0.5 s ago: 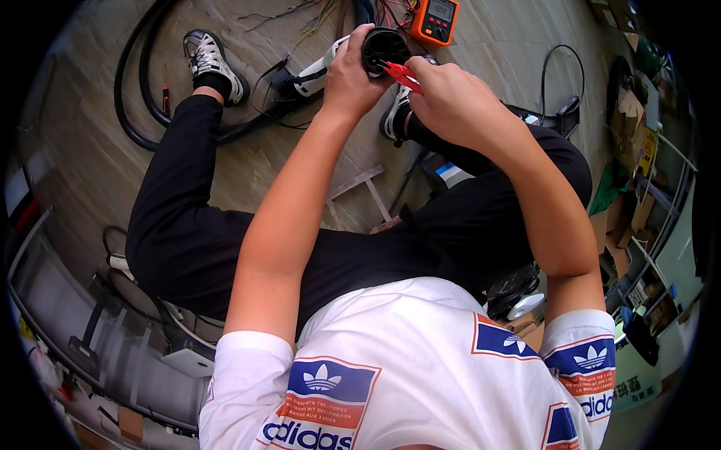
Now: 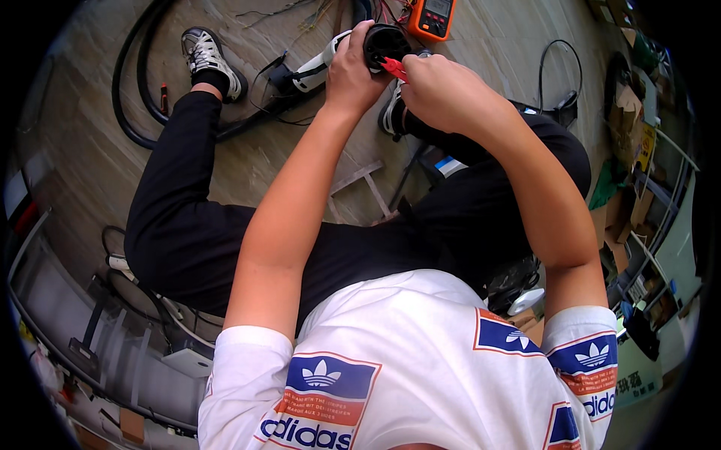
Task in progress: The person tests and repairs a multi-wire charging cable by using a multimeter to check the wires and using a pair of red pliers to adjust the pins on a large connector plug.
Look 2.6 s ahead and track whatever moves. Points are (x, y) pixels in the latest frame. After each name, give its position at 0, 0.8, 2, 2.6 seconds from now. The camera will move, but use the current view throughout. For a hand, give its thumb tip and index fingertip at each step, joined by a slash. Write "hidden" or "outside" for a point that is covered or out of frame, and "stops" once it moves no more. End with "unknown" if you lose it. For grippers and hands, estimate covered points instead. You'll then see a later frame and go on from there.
black and white charging connector plug: (385, 48) (381, 45) (364, 5) (371, 16)
red pliers: (397, 70) (390, 76) (412, 34) (404, 27)
left hand: (399, 65)/(371, 22) (391, 60)/(371, 20) (376, 25)/outside (386, 36)/outside
right hand: (419, 89)/(420, 86) (406, 96)/(411, 79) (435, 57)/(430, 14) (426, 47)/(419, 12)

